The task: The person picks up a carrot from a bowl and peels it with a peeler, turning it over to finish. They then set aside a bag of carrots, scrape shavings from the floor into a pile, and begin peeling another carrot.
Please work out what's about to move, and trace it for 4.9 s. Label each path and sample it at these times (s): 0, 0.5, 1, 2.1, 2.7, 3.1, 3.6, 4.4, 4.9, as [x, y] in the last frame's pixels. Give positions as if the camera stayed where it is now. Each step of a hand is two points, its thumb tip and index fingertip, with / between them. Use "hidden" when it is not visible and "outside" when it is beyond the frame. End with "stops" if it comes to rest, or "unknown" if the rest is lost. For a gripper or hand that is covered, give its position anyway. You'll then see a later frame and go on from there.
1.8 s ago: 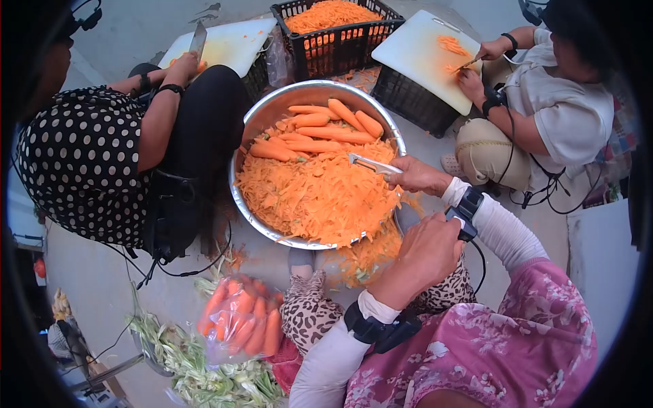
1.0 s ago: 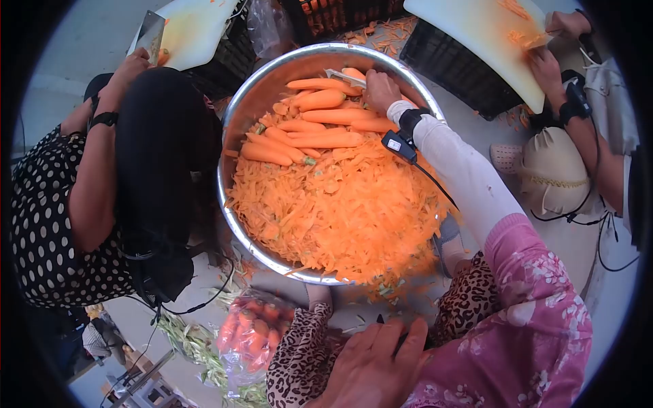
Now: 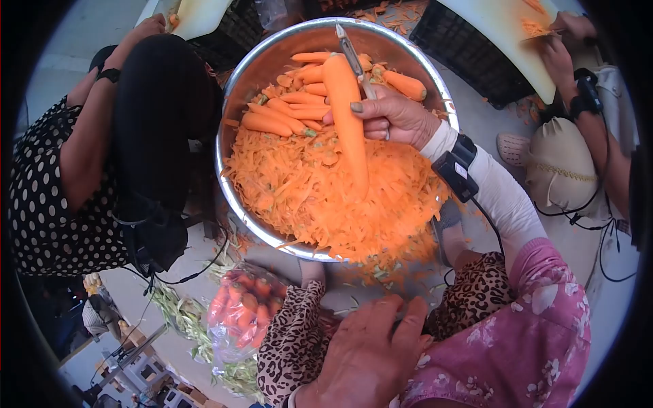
white vegetable peeler: [354, 61] [472, 137] outside [324, 386] [327, 401] outside [272, 369] [239, 364] [311, 338]
long pointed carrot: [347, 117] [432, 338] outside [303, 387] [307, 362] [292, 358] [287, 330] [282, 316] [279, 342]
left hand: [422, 341]/[423, 298] [402, 319]/[314, 261] outside/[295, 352] [225, 360]/[299, 364] [228, 349]/[292, 346] [211, 354]/[276, 341] [219, 328]/[254, 296] [201, 307]/[234, 277] [197, 347]/[266, 350]
right hand: [354, 106]/[335, 97] [454, 334]/[362, 242] outside/[330, 383] [369, 406]/[369, 378] outside/[373, 388] outside [303, 393]/[315, 360] [284, 389]/[302, 364] [361, 369]/[382, 338]

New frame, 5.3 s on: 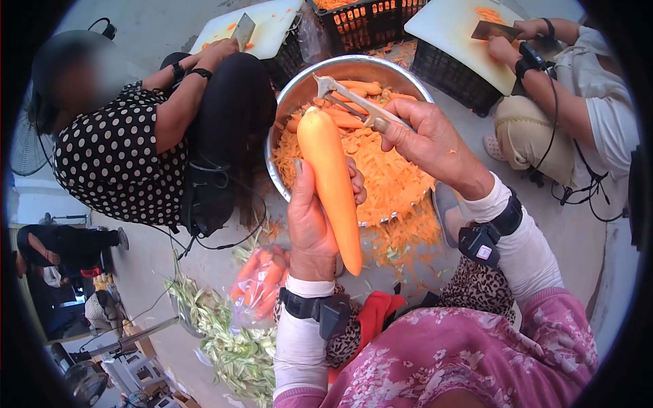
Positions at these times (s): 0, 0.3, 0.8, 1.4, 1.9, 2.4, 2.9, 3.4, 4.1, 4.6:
white vegetable peeler: [359, 104] [350, 109] [315, 168] [310, 183] [362, 130] [390, 102] [376, 68] [391, 95] [414, 82] [403, 85]
long pointed carrot: [331, 186] [338, 192] [328, 199] [316, 195] [389, 132] [397, 115] [373, 88] [378, 89] stops
thick blunt-tipped carrot: [402, 99] [402, 99] [402, 99] [402, 99] [402, 99] [402, 99] [402, 99] [400, 100] [396, 101] [385, 114]
left hand: [290, 162]/[339, 153] [306, 160]/[338, 154] [296, 167]/[320, 152] [284, 172]/[302, 156] [275, 165]/[297, 161] [330, 180]/[344, 174] [344, 175]/[360, 177] [356, 155]/[371, 160] [355, 161]/[372, 167] unknown
right hand: [383, 127]/[383, 137] [364, 138]/[368, 142] [331, 186]/[338, 174] [324, 216]/[331, 195] [362, 135]/[352, 135] [390, 117]/[393, 118] [375, 85]/[382, 83] [404, 103]/[406, 97] [414, 93]/[407, 96] [408, 105]/[396, 104]

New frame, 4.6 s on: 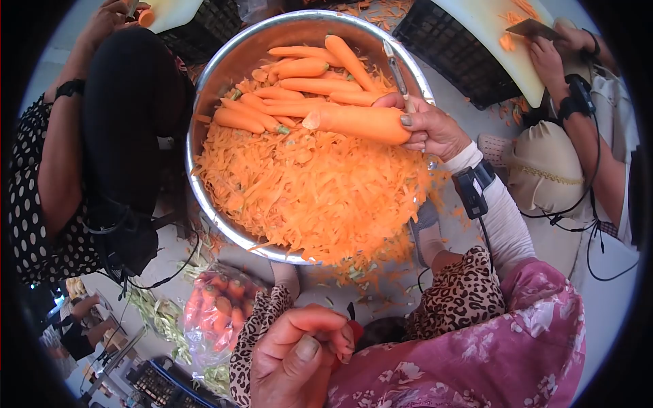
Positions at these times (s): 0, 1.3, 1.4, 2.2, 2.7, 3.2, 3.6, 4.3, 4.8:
white vegetable peeler: [398, 76] outside outside outside outside outside [307, 405] [294, 397] [288, 391]
thick blunt-tipped carrot: [359, 123] [308, 400] outside outside outside [265, 391] [270, 386] [264, 381] [266, 375]
right hand: [405, 118]/[379, 107] outside outside outside/[343, 404] outside outside/[368, 394] outside/[367, 387] [340, 404]/[361, 385] [337, 398]/[360, 381]

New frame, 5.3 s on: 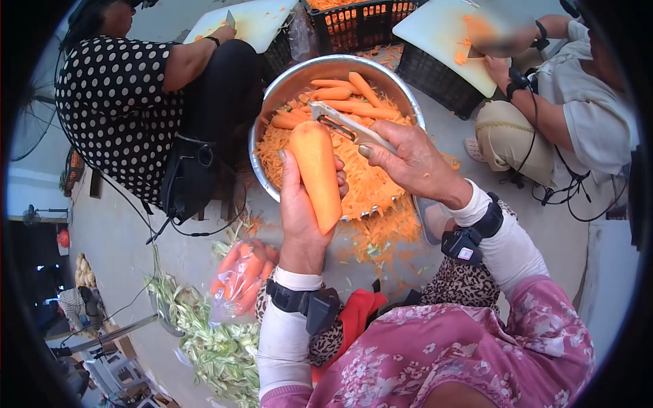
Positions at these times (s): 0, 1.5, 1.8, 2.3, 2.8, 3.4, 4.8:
white vegetable peeler: [350, 126] [346, 127] [327, 148] [326, 149] [328, 150] [353, 106] [347, 117]
thick blunt-tipped carrot: [317, 173] [339, 183] [329, 186] [341, 189] [346, 190] [330, 163] [318, 166]
left hand: [279, 153]/[325, 148] [304, 152]/[338, 149] [299, 157]/[330, 147] [314, 156]/[339, 144] [317, 152]/[345, 142] [292, 143]/[329, 133] [282, 147]/[319, 137]
right hand: [363, 150]/[372, 149] [353, 158]/[353, 144] [342, 171]/[347, 159] [349, 173]/[349, 155] [351, 170]/[359, 159] [363, 132]/[361, 125] [367, 148]/[363, 140]

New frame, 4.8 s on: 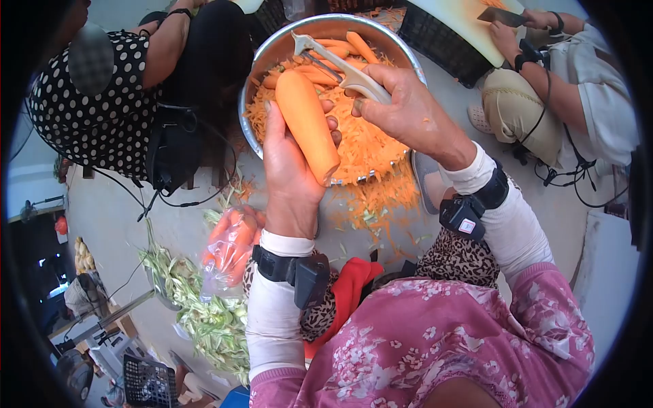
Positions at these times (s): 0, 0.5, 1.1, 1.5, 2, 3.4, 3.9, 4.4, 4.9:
white vegetable peeler: [340, 68] [351, 59] [352, 57] [359, 46] [362, 38] [329, 90] [347, 55] [315, 91] [339, 68]
thick blunt-tipped carrot: [307, 124] [313, 123] [321, 117] [335, 108] [336, 102] [316, 123] [306, 123] [299, 126] [298, 126]
left hand: [266, 104]/[308, 92] [265, 99]/[317, 91] [277, 94]/[325, 85] [328, 91]/[325, 69] [355, 101]/[330, 71] [285, 99]/[326, 102] [264, 100]/[321, 103] [268, 102]/[316, 105] [260, 97]/[316, 95]
right hand: [363, 103]/[359, 95] [366, 92]/[366, 88] [376, 79]/[370, 79] [364, 81]/[362, 76] [364, 79]/[363, 71] [360, 99]/[381, 98] [372, 66]/[371, 68] [348, 99]/[360, 98] [364, 82]/[370, 89]

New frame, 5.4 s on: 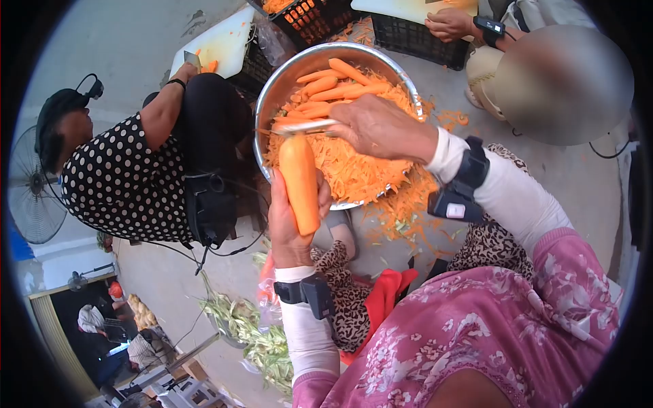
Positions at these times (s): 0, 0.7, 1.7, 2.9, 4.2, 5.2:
white vegetable peeler: [309, 126] [299, 171] [302, 156] [323, 99] [301, 171] [314, 114]
left hand: [267, 170]/[309, 165] [264, 171]/[302, 161] [268, 171]/[307, 162] [257, 174]/[310, 165] [260, 168]/[301, 158] [264, 166]/[302, 151]
right hand: [332, 130]/[348, 125] [326, 171]/[340, 161] [325, 161]/[340, 150] [337, 113]/[356, 113] [330, 174]/[341, 169] [332, 134]/[344, 130]

